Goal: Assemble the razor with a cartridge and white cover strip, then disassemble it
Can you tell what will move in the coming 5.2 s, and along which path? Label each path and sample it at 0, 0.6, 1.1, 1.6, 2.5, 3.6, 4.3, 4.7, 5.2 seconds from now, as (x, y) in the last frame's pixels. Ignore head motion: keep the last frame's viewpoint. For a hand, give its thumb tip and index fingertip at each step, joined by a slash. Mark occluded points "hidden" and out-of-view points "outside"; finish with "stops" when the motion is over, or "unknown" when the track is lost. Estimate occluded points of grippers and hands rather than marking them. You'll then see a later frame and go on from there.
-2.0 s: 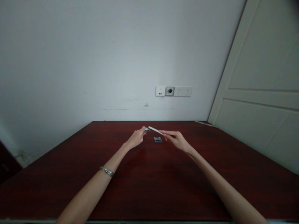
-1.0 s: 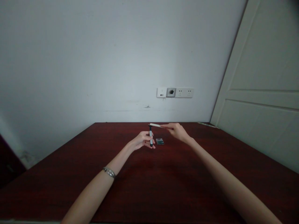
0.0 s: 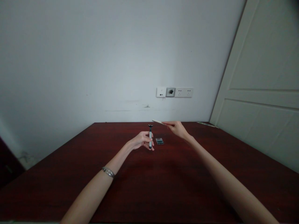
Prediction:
white toothbrush with dark bristles: (164, 124) (168, 128) (157, 139) (158, 137) (157, 136) (158, 136) (162, 134) stops
right hand: (166, 126)/(162, 124) (168, 129)/(165, 131) (157, 139)/(156, 143) (158, 138)/(156, 142) (156, 138)/(154, 143) (159, 138)/(156, 131) (163, 136)/(160, 130) stops

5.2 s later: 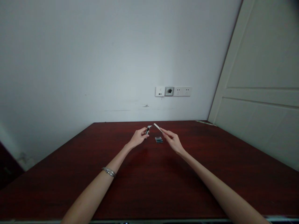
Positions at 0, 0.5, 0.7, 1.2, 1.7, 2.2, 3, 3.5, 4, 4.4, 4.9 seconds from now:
grey and black razor handle: (147, 132) (143, 131) (142, 131) (141, 130) (142, 130) (143, 131) (145, 134) stops
white toothbrush with dark bristles: (162, 131) (162, 132) (164, 132) (163, 137) (159, 147) stops
left hand: (149, 136)/(150, 133) (146, 133)/(147, 129) (146, 132)/(145, 128) (144, 132)/(144, 126) (144, 132)/(144, 127) (146, 133)/(146, 128) (147, 136)/(148, 131) stops
right hand: (164, 133)/(160, 128) (163, 134)/(161, 131) (163, 134)/(161, 132) (161, 138)/(160, 135) (159, 147)/(156, 147) (158, 150)/(155, 149) (160, 138)/(159, 138) (159, 139)/(159, 140) (159, 139)/(159, 140) stops

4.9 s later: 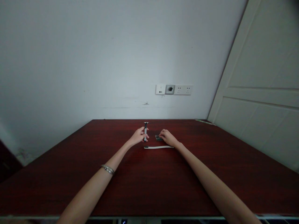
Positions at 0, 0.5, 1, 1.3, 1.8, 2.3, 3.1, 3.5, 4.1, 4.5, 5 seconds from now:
grey and black razor handle: (145, 133) (145, 132) (147, 132) (147, 132) (147, 131) (146, 131) (146, 130) (150, 133) stops
black razor cartridge with green strip: (158, 137) (158, 133) (154, 132) (153, 133) (152, 131) (151, 131) (154, 122) (153, 122) (151, 125) stops
left hand: (147, 135)/(148, 130) (148, 134)/(148, 131) (149, 135)/(149, 131) (150, 134)/(149, 131) (150, 134)/(149, 131) (148, 133)/(148, 131) (151, 133)/(147, 130) (155, 139)/(148, 136) stops
right hand: (160, 136)/(159, 137) (159, 132)/(158, 134) (154, 131)/(152, 132) (153, 131)/(151, 132) (153, 131)/(150, 132) (153, 132)/(151, 130) (157, 123)/(155, 122) (156, 124)/(154, 122) (155, 127)/(153, 125) stops

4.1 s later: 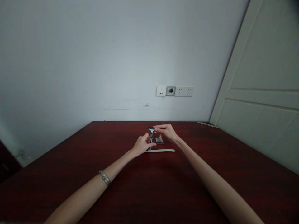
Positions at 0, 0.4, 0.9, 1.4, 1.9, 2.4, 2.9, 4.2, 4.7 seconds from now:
left hand: (156, 145)/(149, 142) (155, 144)/(149, 141) (154, 144)/(148, 141) (154, 143)/(148, 142) (154, 142)/(148, 142) (154, 140)/(151, 141) (153, 140)/(150, 141) (151, 138)/(146, 140) (150, 138)/(145, 140)

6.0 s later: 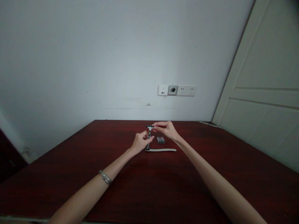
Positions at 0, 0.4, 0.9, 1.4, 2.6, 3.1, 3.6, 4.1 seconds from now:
grey and black razor handle: (149, 136) (149, 136) (146, 134) (149, 130) (151, 140) (151, 140) (151, 143) (151, 143)
black razor cartridge with green strip: (150, 126) (150, 127) (148, 124) (146, 118) (150, 133) stops
left hand: (153, 137)/(148, 140) (153, 137)/(148, 140) (151, 134)/(147, 136) (151, 126)/(153, 128) (141, 124)/(143, 127) (141, 127)/(143, 128) (137, 136)/(139, 134) (139, 139)/(141, 138)
right hand: (155, 128)/(152, 128) (154, 128)/(152, 128) (157, 126)/(154, 125) (150, 134)/(151, 138) (151, 143)/(153, 141) (149, 141)/(153, 140) (162, 141)/(163, 143) (163, 145)/(162, 146)

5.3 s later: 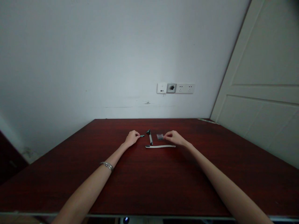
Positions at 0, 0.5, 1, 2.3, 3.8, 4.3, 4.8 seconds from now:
black razor cartridge with green strip: (142, 136) (153, 134) (156, 136) (155, 135) (155, 130) (155, 132) (162, 132)
left hand: (140, 136)/(140, 136) (151, 134)/(151, 135) (154, 136)/(154, 137) (155, 135)/(155, 136) (152, 133)/(154, 129) (153, 133)/(154, 132) (150, 132)/(151, 132)
right hand: (164, 137)/(164, 140) (161, 133)/(159, 132) (159, 136)/(158, 136) (159, 134)/(156, 133) (159, 131)/(157, 130) (158, 134)/(156, 132) (165, 132)/(164, 132)

